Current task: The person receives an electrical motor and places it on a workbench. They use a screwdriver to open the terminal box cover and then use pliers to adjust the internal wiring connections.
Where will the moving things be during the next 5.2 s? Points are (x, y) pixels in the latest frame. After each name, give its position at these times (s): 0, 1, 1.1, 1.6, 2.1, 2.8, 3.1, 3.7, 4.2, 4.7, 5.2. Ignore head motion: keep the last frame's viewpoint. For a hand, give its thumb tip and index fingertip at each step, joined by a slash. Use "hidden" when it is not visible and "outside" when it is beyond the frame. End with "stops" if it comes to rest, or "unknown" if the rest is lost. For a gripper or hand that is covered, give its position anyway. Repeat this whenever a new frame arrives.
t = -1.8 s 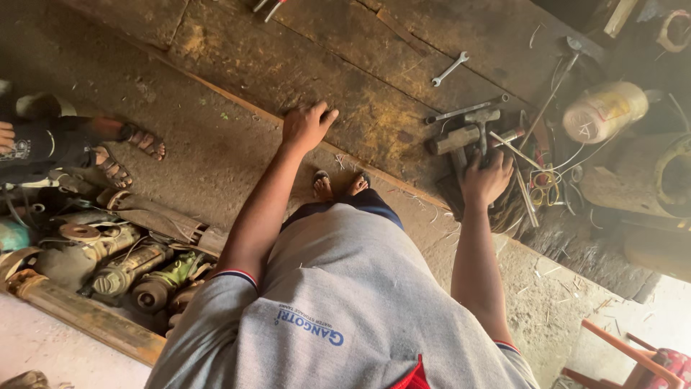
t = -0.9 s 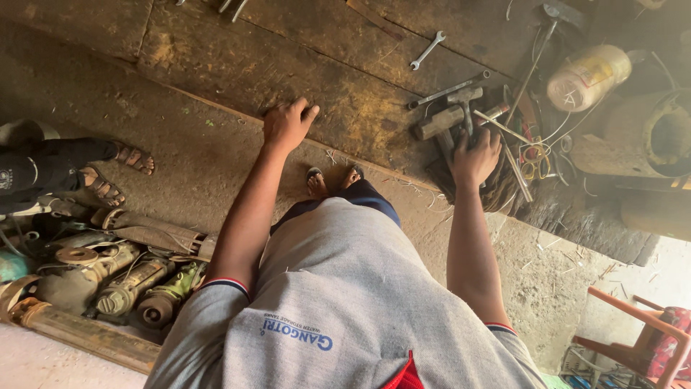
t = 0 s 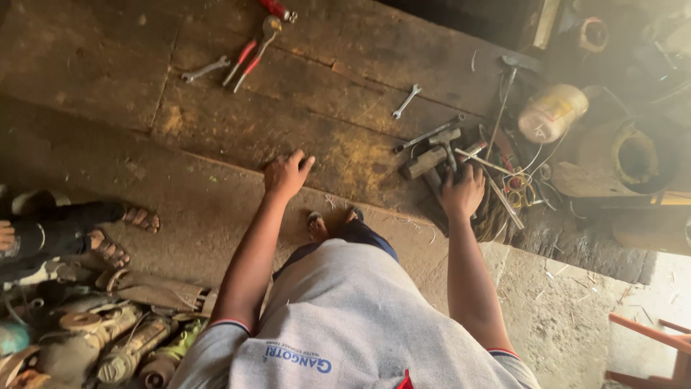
left hand: (313, 158)/(300, 161) (313, 163)/(301, 165) (312, 163)/(301, 165) (314, 163)/(302, 166) (358, 218)/(358, 205) outside outside (342, 168)/(338, 161) (298, 187)/(294, 173) (305, 166)/(293, 168) (307, 165)/(293, 163)

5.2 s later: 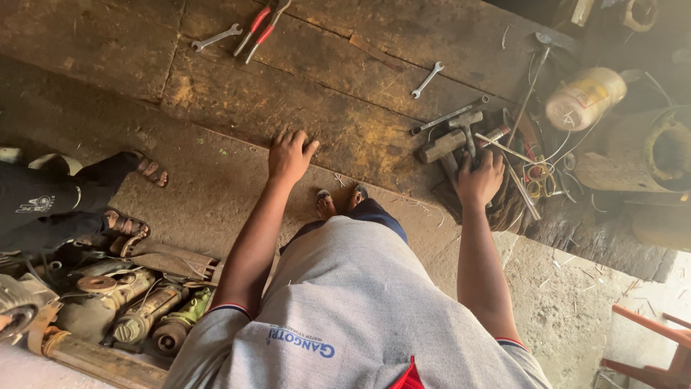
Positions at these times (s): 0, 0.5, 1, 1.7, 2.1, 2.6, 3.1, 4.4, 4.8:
electric motor with yellow wires: (17, 303) (17, 303) (17, 303) (17, 303) (17, 303) (325, 84) (331, 77) (362, 105) (364, 94)
left hand: (317, 142)/(302, 138) (316, 141)/(303, 141) (318, 159)/(307, 156) (362, 187)/(357, 180) (346, 171)/(338, 166) (319, 126)/(314, 121) (331, 132)/(323, 115) (323, 57)/(320, 68) (318, 79)/(320, 70)
right hand: (467, 155)/(480, 152) (466, 155)/(479, 152) (467, 154)/(481, 151) (462, 149)/(478, 144) (464, 152)/(480, 147) (468, 140)/(493, 137) (389, 32)/(366, 38) (411, 107)/(399, 103) (417, 111)/(408, 99)

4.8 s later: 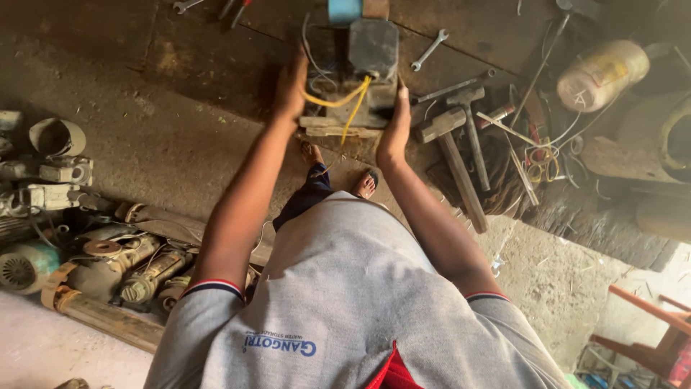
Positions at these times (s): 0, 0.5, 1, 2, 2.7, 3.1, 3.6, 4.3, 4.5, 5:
electric motor with yellow wires: (348, 71) (334, 66) (316, 72) (336, 82) (336, 82) (336, 82) (333, 76) (322, 61) (324, 61) (326, 69)
dark gray terminal box cover: (374, 45) (359, 37) (346, 46) (363, 52) stops
left hand: (300, 52)/(305, 41) (284, 39)/(282, 16) (277, 11)/(270, 6) (283, 101)/(274, 75) (253, 73)/(248, 51) (277, 83)/(268, 58) (329, 104)/(299, 71) (314, 88)/(298, 66) (316, 89)/(301, 64) (311, 93)/(293, 66)
right hand: (406, 90)/(398, 76) (380, 95)/(387, 75) (456, 125)/(458, 118) (453, 61)/(452, 48) (485, 109)/(477, 96) (484, 99)/(471, 91) (490, 95)/(477, 87) (522, 115)/(520, 112) (542, 129)/(546, 127) (516, 60)/(513, 49)

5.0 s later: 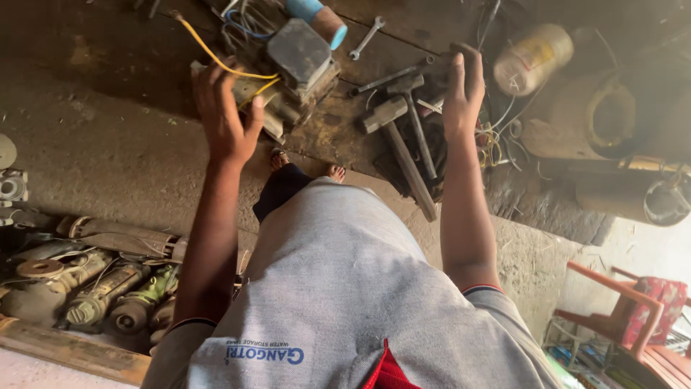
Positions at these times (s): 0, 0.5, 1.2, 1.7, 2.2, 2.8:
electric motor with yellow wires: (275, 70) (278, 75) (277, 71) (278, 75) (290, 84) (285, 70)
green-handled screwdriver with yellow shaft: hidden hidden (470, 69) (526, 90) (383, 62) (377, 61)
white plastic jar with yellow label: (532, 59) (538, 62) (502, 71) stops
left hand: (259, 95)/(237, 68) (262, 102)/(240, 75) (258, 97)/(242, 69) (255, 96)/(229, 70) (337, 89)/(341, 79) (325, 87)/(328, 78)
right hand: (458, 61)/(455, 51) (478, 63)/(483, 38) (448, 121)/(444, 115) (591, 89)/(587, 60) (548, 21)/(443, 25) (540, 60)/(431, 40)

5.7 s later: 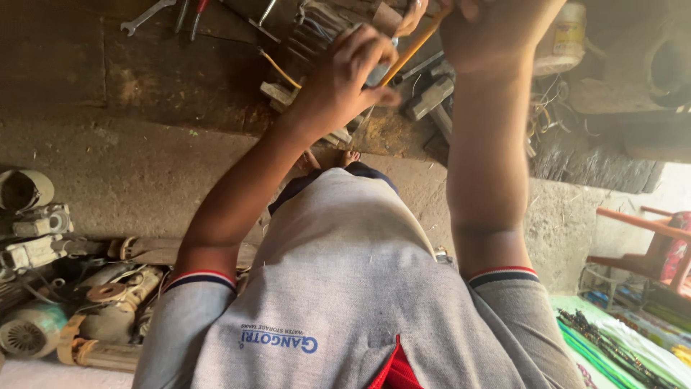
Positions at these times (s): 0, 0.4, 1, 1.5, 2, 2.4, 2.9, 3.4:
electric motor with yellow wires: (329, 76) (329, 73) (327, 78) (333, 72) (334, 60) (318, 28) (304, 7) (310, 15)
green-handled screwdriver with yellow shaft: hidden (432, 43) (450, 66) (504, 16) outside outside outside outside
left hand: (396, 103)/(383, 69) (368, 93)/(374, 81) (364, 91)/(371, 88) (386, 97)/(382, 83) (337, 11)/outside (318, 6)/outside outside outside

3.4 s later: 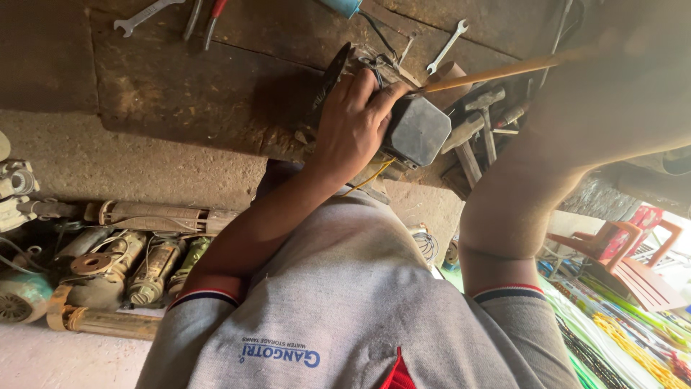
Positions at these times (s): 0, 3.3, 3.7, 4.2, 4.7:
electric motor with yellow wires: (373, 128) (388, 148) (387, 152) (401, 182) (418, 209)
green-handled screwdriver with yellow shaft: (524, 67) (533, 108) (624, 230) (513, 231) (537, 233)
dark gray terminal box cover: (418, 130) (418, 130) (418, 130) (425, 128) (429, 121)
left hand: (386, 109)/(404, 82) (411, 112)/(429, 102) (417, 115)/(425, 105) (413, 86)/(414, 105) (470, 220)/(446, 151)
right hand: (652, 79)/(647, 35) outside outside/(668, 180) (424, 201)/(482, 148) (444, 199)/(497, 152)

